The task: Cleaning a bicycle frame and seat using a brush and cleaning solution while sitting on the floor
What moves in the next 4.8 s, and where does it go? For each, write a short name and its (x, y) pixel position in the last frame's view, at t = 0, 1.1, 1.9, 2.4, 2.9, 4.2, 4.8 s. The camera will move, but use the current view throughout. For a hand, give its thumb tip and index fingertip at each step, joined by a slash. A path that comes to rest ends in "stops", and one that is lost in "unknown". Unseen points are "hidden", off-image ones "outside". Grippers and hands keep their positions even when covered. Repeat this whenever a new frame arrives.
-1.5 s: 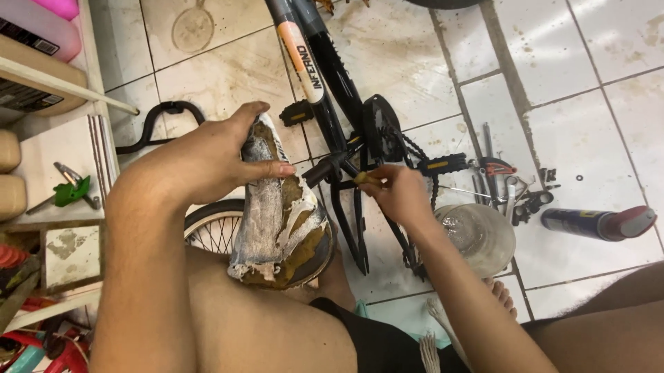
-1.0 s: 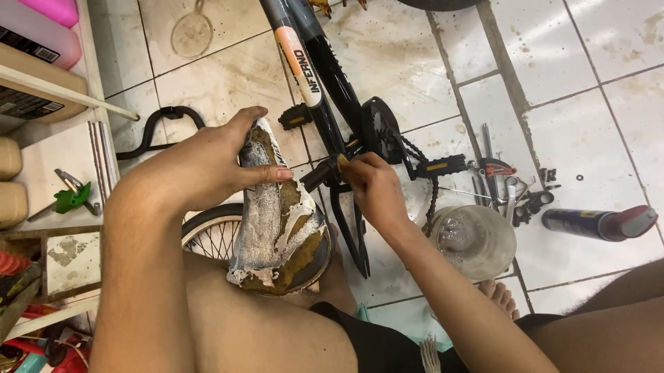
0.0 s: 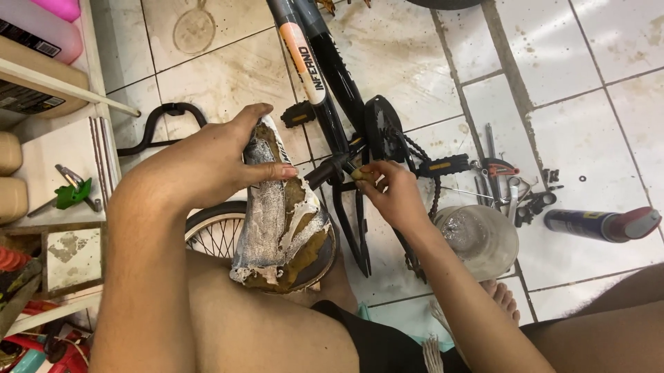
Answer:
small yellow-brown sponge: (363, 175) (352, 165) (355, 169) (347, 188) (343, 207) (353, 240) (358, 255)
black Inferno bicycle frame with torn saddle: (339, 154) (341, 156) (352, 156) (348, 155) (345, 157) (331, 172) (332, 174)
left hand: (293, 174)/(267, 107) (296, 174)/(249, 117) (300, 174)/(261, 110) (299, 174)/(265, 107) (297, 173)/(261, 109) (289, 179)/(267, 117) (297, 170)/(248, 169)
right hand: (359, 184)/(362, 173) (351, 179)/(347, 164) (356, 175)/(352, 168) (347, 195)/(348, 183) (341, 211)/(342, 204) (357, 238)/(364, 251) (356, 253)/(357, 260)

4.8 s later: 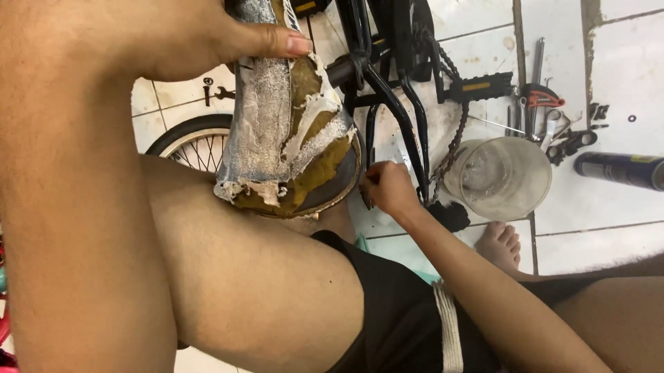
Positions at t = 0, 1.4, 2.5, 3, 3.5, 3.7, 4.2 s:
small yellow-brown sponge: (365, 183) (374, 171) (363, 144) (362, 145) (385, 100) (396, 80) (394, 71)
black Inferno bicycle frame with torn saddle: (359, 57) (372, 53) (363, 36) (370, 36) (368, 18) (371, 10) outside
left hand: (309, 43)/(233, 37) (296, 49)/outside (293, 39)/outside (301, 38)/outside (324, 8)/outside (319, 5)/outside outside
right hand: (364, 180)/(364, 189) (372, 169)/(375, 171) (361, 138)/(366, 147) (361, 141)/(367, 143) (375, 109)/(376, 110) (396, 81)/(390, 81) (394, 76)/(394, 68)

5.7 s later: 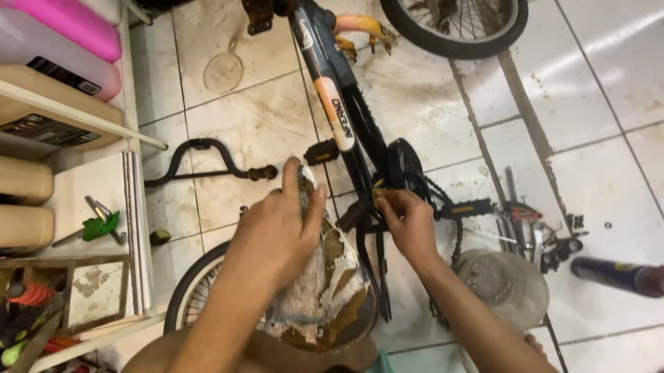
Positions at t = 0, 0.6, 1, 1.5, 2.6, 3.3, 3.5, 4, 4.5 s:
small yellow-brown sponge: (379, 196) (366, 167) (365, 161) (353, 132) (321, 74) (318, 61) (296, 4) (328, 87) outside
black Inferno bicycle frame with torn saddle: (366, 197) (351, 179) (353, 179) (351, 182) (346, 176) (344, 173) (348, 169) (349, 175) (349, 177)
left hand: (328, 187)/(288, 158) (342, 200)/(289, 151) (341, 200)/(287, 151) (340, 200)/(286, 153) (336, 192)/(290, 155) (331, 184)/(283, 146) (343, 206)/(298, 166) (342, 202)/(292, 160) (344, 202)/(294, 161)
right hand: (380, 201)/(378, 195) (363, 173)/(364, 166) (363, 169)/(366, 172) (351, 143)/(351, 135) (314, 81)/(323, 72) (291, 20)/(299, 19) (306, 44)/(315, 44) (320, 89)/(330, 93) outside

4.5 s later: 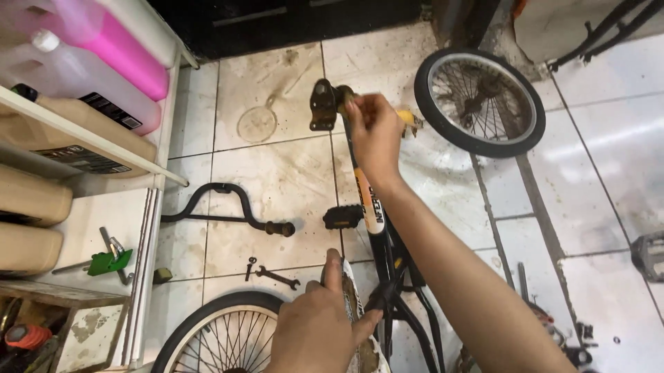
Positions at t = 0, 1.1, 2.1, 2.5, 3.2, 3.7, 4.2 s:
small yellow-brown sponge: (351, 100) (386, 244) (430, 348) outside outside outside outside
black Inferno bicycle frame with torn saddle: (387, 282) (402, 304) (427, 331) (431, 331) (424, 321) stops
left hand: (381, 309)/(332, 253) (394, 332)/(342, 253) (388, 365)/(346, 272) outside/(336, 276) (339, 371)/(333, 281) outside/(331, 274) outside/(327, 272)
right hand: (349, 104)/(349, 105) (391, 245)/(388, 249) (434, 347)/(436, 348) outside outside outside (495, 372)/outside

